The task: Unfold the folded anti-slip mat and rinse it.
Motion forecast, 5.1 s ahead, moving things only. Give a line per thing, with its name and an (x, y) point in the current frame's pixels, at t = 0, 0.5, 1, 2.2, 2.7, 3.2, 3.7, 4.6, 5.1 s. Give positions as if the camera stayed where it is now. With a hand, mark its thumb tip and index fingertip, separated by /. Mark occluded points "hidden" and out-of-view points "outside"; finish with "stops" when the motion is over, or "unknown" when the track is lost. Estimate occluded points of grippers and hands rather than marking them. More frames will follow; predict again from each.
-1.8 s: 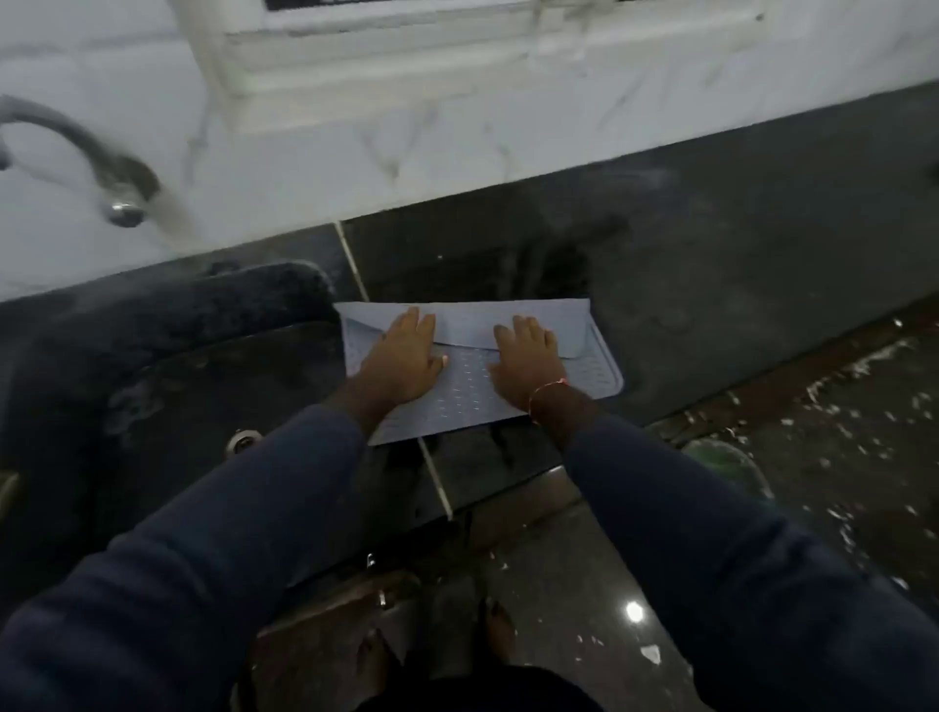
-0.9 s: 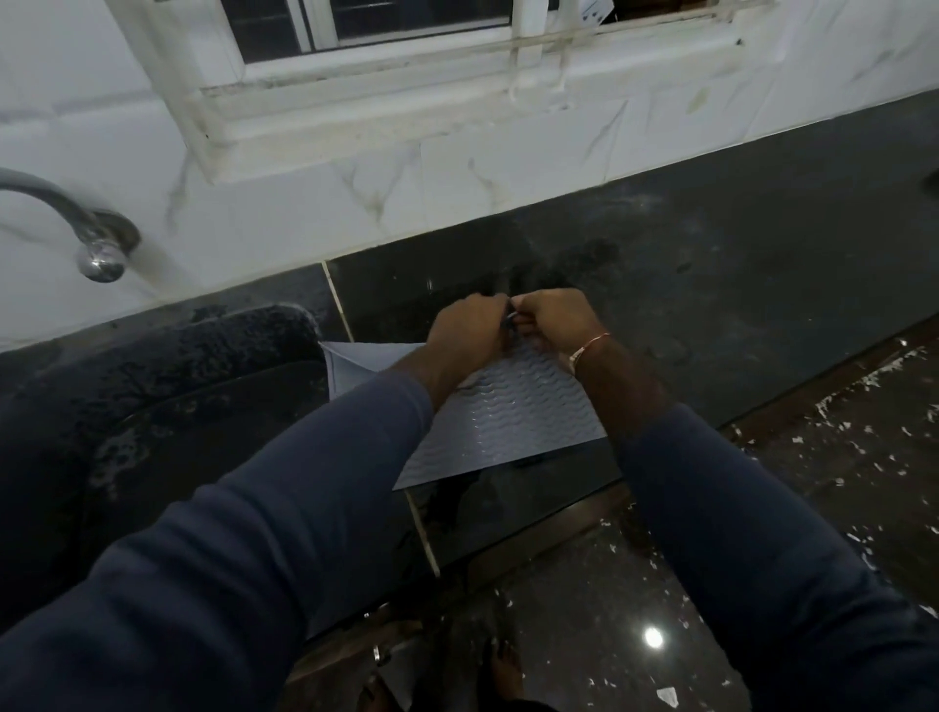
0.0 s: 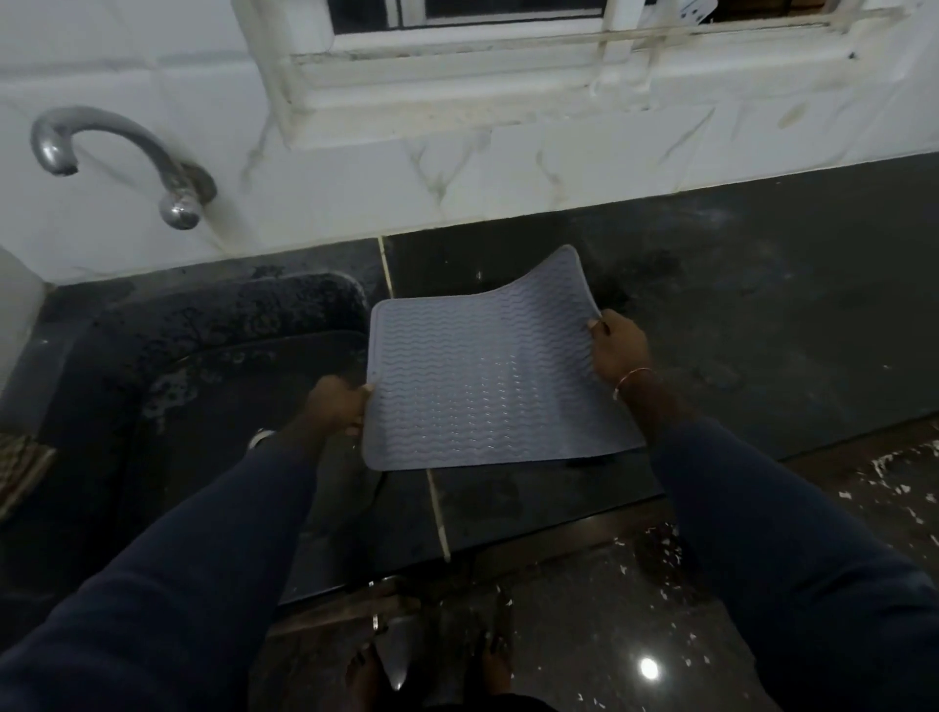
grey ribbed anti-slip mat: (491, 379) (465, 386) (444, 395) (297, 295) (242, 286) (229, 312) (217, 295) (243, 320) (457, 291)
left hand: (376, 388)/(366, 411) (334, 409)/(336, 425) (323, 409)/(318, 403) (153, 202)/(160, 194) (67, 205)/(76, 205) (27, 246)/(45, 269) (25, 259)/(59, 267) (59, 246)/(84, 243) (406, 172)/(388, 132)
right hand: (594, 323)/(590, 339) (544, 292)/(544, 311) (484, 287)/(490, 311) (354, 236)/(373, 243) (274, 187)/(292, 212) (243, 211)/(269, 228) (229, 216)/(253, 244) (285, 260)/(308, 275) (556, 290)/(554, 299)

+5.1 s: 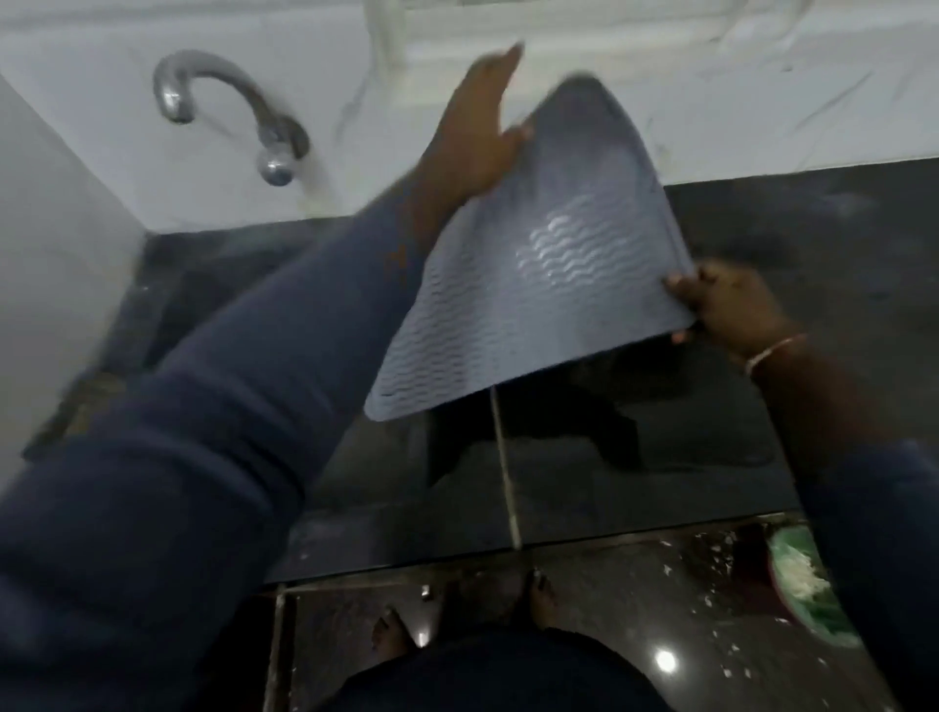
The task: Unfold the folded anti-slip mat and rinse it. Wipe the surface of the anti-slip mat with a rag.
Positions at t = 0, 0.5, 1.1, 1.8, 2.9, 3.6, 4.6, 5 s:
grey ribbed anti-slip mat: (543, 272) (543, 322) (581, 347) (579, 349) (579, 349) (579, 349) (609, 353) (612, 364)
brown checkered rag: (76, 407) (76, 407) (76, 407) (76, 407) (432, 413) (562, 393) (445, 412) (445, 434)
left hand: (515, 136)/(497, 89) (426, 351)/(428, 362) (457, 390)/(451, 406) (276, 408)/(281, 415) (346, 377)/(378, 382) (589, 390)/(578, 368) (492, 376)/(469, 363) (493, 393)/(470, 379)
right hand: (665, 281)/(662, 291) (686, 308)/(679, 339) (730, 387)/(733, 412) (366, 392)/(388, 394) (346, 387)/(359, 390) (611, 373)/(630, 359) (744, 342)/(755, 357) (746, 363)/(768, 380)

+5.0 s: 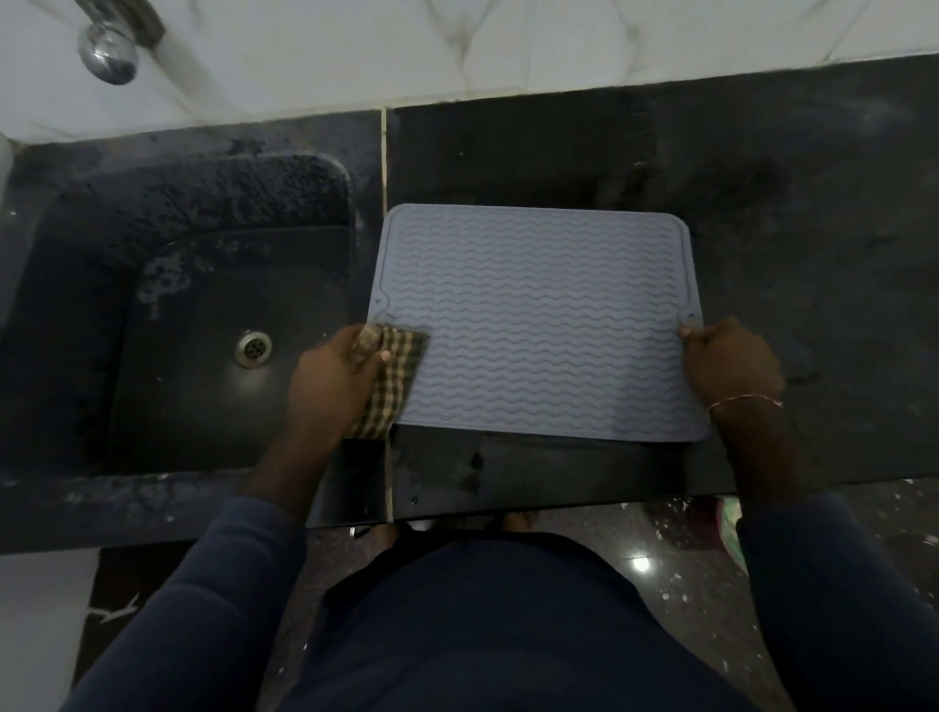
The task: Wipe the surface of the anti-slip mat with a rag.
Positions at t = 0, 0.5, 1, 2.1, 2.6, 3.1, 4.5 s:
brown checkered rag: (387, 376) (523, 366) (448, 343) (402, 395) (411, 393) (525, 393) (395, 360)
left hand: (385, 353)/(366, 333) (531, 380)/(504, 347) (432, 338)/(415, 332) (421, 402)/(398, 383) (403, 402)/(382, 383) (497, 403)/(490, 386) (371, 358)/(357, 348)
right hand: (690, 326)/(715, 346) (553, 332)/(559, 315) (555, 327)/(562, 316) (548, 346)/(556, 316) (546, 344)/(559, 312) (550, 338)/(564, 322) (550, 340)/(560, 320)

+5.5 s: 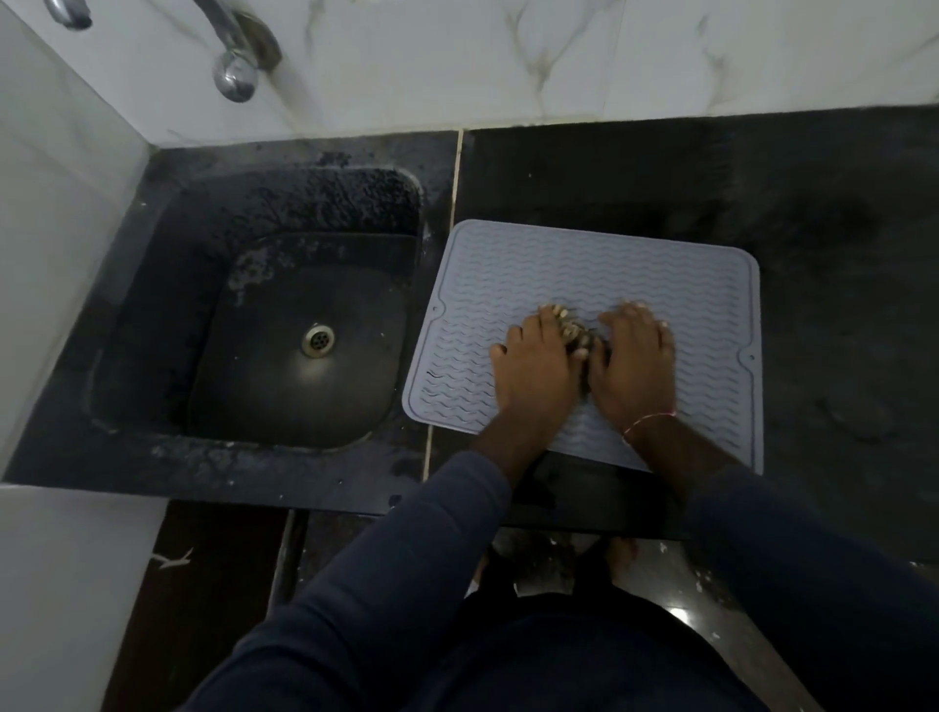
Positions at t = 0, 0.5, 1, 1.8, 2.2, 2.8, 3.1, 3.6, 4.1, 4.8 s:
brown checkered rag: (571, 332) (458, 329) (463, 342) (490, 352) (453, 361) (476, 400) (495, 430) (531, 428) (525, 390) (563, 330)
left hand: (569, 346)/(539, 304) (447, 328)/(439, 322) (464, 333)/(458, 324) (490, 340)/(482, 322) (445, 348)/(433, 335) (479, 394)/(473, 367) (504, 430)/(497, 400) (532, 430)/(531, 397) (529, 377)/(527, 352) (564, 348)/(540, 310)
right hand: (600, 343)/(607, 321) (601, 337)/(611, 317) (606, 337)/(615, 315) (610, 344)/(612, 315) (613, 346)/(611, 314) (616, 347)/(620, 303) (615, 346)/(620, 305) (613, 344)/(622, 305) (613, 343)/(624, 307) (612, 345)/(629, 294)

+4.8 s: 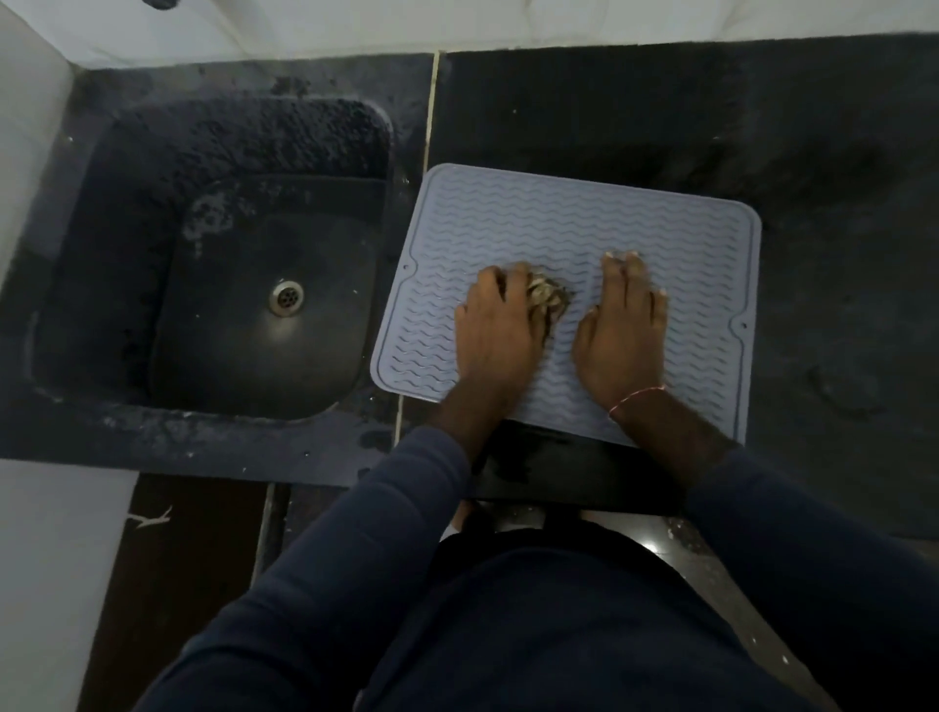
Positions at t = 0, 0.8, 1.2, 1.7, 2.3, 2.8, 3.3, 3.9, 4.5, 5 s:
brown checkered rag: (544, 295) (540, 311) (445, 271) (386, 281) (445, 290) (410, 281) (428, 269) (421, 275) (417, 289) (468, 317)
left hand: (545, 315)/(520, 273) (548, 313)/(546, 286) (453, 269)/(442, 252) (390, 286)/(369, 273) (452, 287)/(432, 269) (408, 270)/(390, 263) (426, 266)/(411, 250) (417, 272)/(406, 258) (418, 289)/(411, 270) (478, 314)/(475, 291)
right hand: (597, 312)/(618, 256) (578, 274)/(608, 226) (572, 267)/(606, 223) (576, 260)/(613, 221) (564, 265)/(577, 240) (552, 274)/(565, 256) (546, 276)/(564, 256) (541, 284)/(570, 261) (556, 273)/(586, 254) (565, 268)/(591, 251)

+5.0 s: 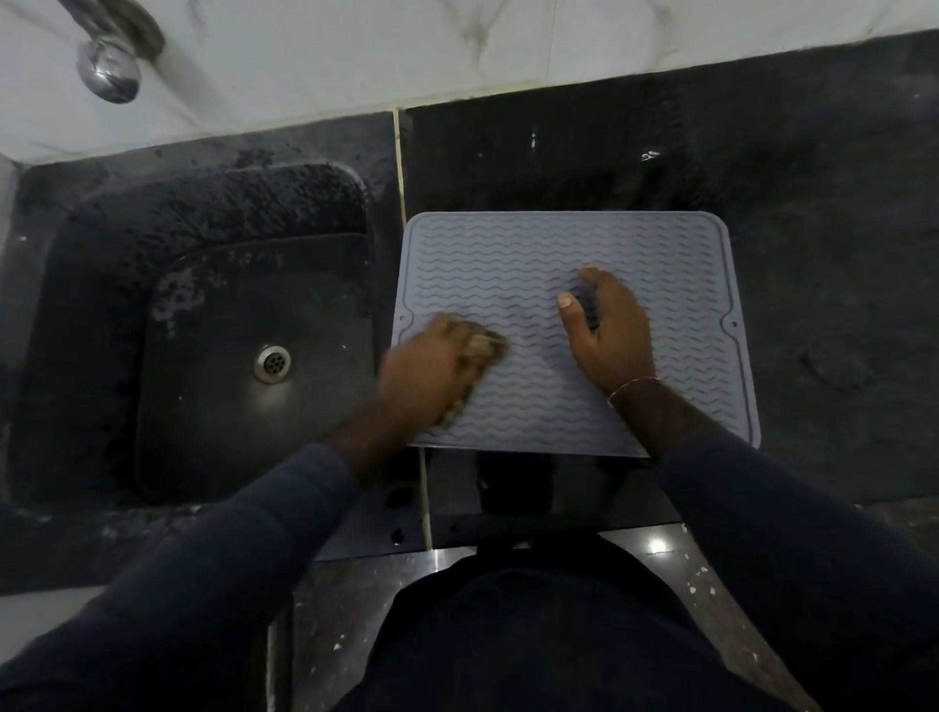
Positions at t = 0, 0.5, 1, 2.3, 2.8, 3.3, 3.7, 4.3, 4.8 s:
brown checkered rag: (475, 357) (554, 380) (525, 406) (382, 357) (384, 338) (382, 346) (384, 345) (376, 405) (402, 430)
left hand: (486, 353)/(476, 330) (553, 383)/(535, 360) (530, 414)/(514, 391) (418, 306)/(393, 297) (402, 301)/(384, 302) (412, 303)/(387, 299) (413, 300)/(381, 298) (412, 299)/(350, 276) (407, 299)/(354, 284)
right hand: (563, 296)/(579, 276) (587, 287)/(579, 279) (563, 291)/(572, 281) (386, 368)/(393, 377) (384, 351)/(391, 353) (379, 352)/(387, 365) (385, 352)/(394, 360) (374, 409)/(382, 413) (384, 436)/(393, 437)

